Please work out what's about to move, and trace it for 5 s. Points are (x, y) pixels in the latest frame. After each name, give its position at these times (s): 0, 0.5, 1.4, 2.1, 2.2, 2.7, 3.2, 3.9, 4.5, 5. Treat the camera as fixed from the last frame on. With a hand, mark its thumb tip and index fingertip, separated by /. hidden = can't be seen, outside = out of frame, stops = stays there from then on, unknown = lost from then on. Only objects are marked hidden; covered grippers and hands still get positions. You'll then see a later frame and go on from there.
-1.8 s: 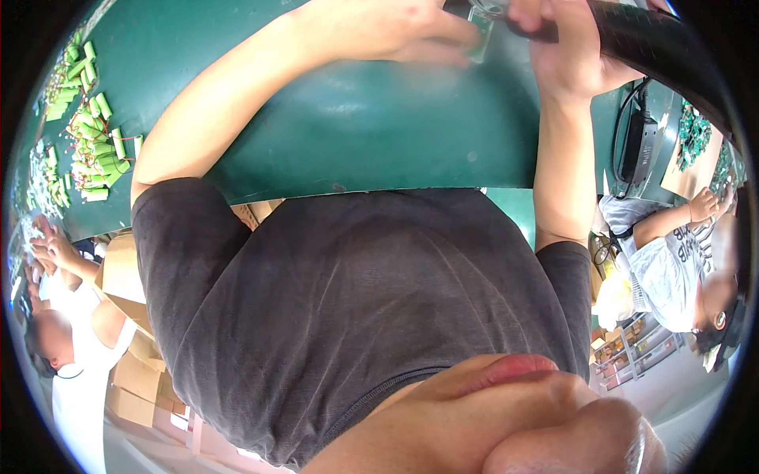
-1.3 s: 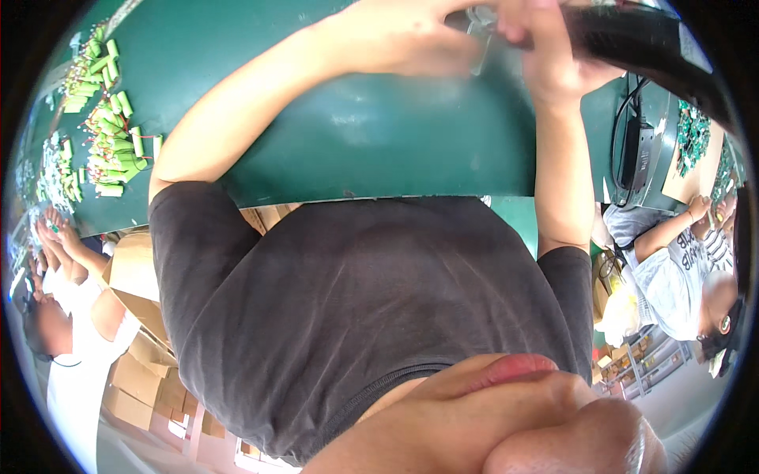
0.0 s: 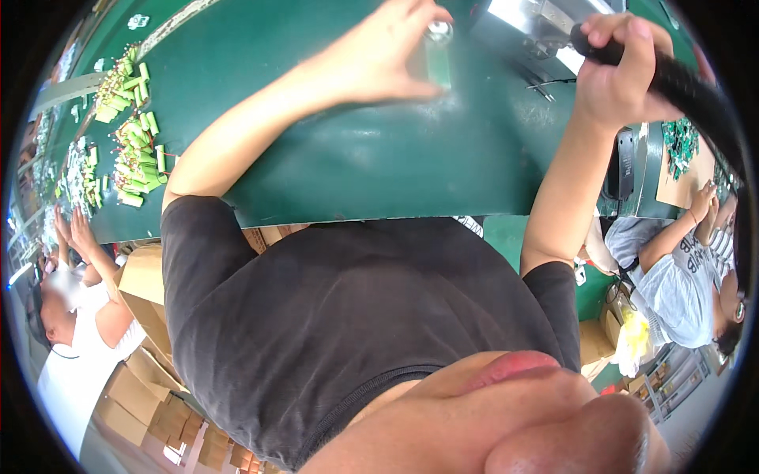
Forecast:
black electric screwdriver: (664, 73) (585, 38) (554, 47) (552, 43) (553, 43) (553, 45) (547, 44) (550, 14) (643, 78) (616, 42)
clear plastic housing with green circuit board: (439, 53) (437, 64) (440, 67) (438, 71) (439, 71) (440, 71) (438, 72) (107, 46) stops
left hand: (440, 76)/(452, 13) (434, 101)/(451, 64) (440, 100)/(444, 82) (439, 100)/(446, 80) (439, 100)/(445, 80) (440, 99)/(444, 78) (438, 99)/(445, 78) outside outside (439, 93)/(446, 65)

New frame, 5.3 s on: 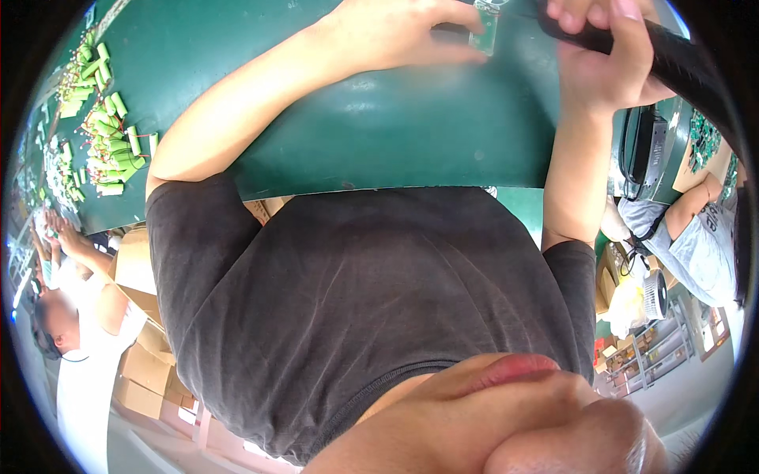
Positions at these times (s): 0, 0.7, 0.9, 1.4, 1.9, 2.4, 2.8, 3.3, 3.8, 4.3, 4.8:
black electric screwdriver: (664, 57) (642, 32) (644, 38) (675, 62) outside hidden hidden (672, 43) (655, 30) (658, 24) outside
clear plastic housing with green circuit board: (486, 24) (458, 14) (458, 3) outside hidden hidden hidden hidden hidden hidden hidden
clear plastic housing with green circuit board: hidden hidden hidden hidden hidden hidden (529, 51) (508, 22) (498, 21) (519, 26) hidden
left hand: (474, 51)/(480, 25) (477, 51)/(479, 26) (476, 51)/(481, 22) (472, 17)/outside unknown

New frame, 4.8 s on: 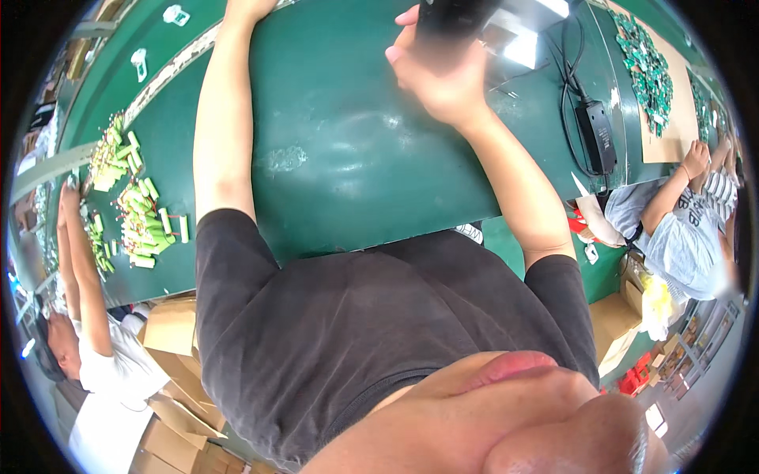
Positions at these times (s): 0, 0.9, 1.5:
black electric screwdriver: (451, 21) (463, 20) (468, 24)

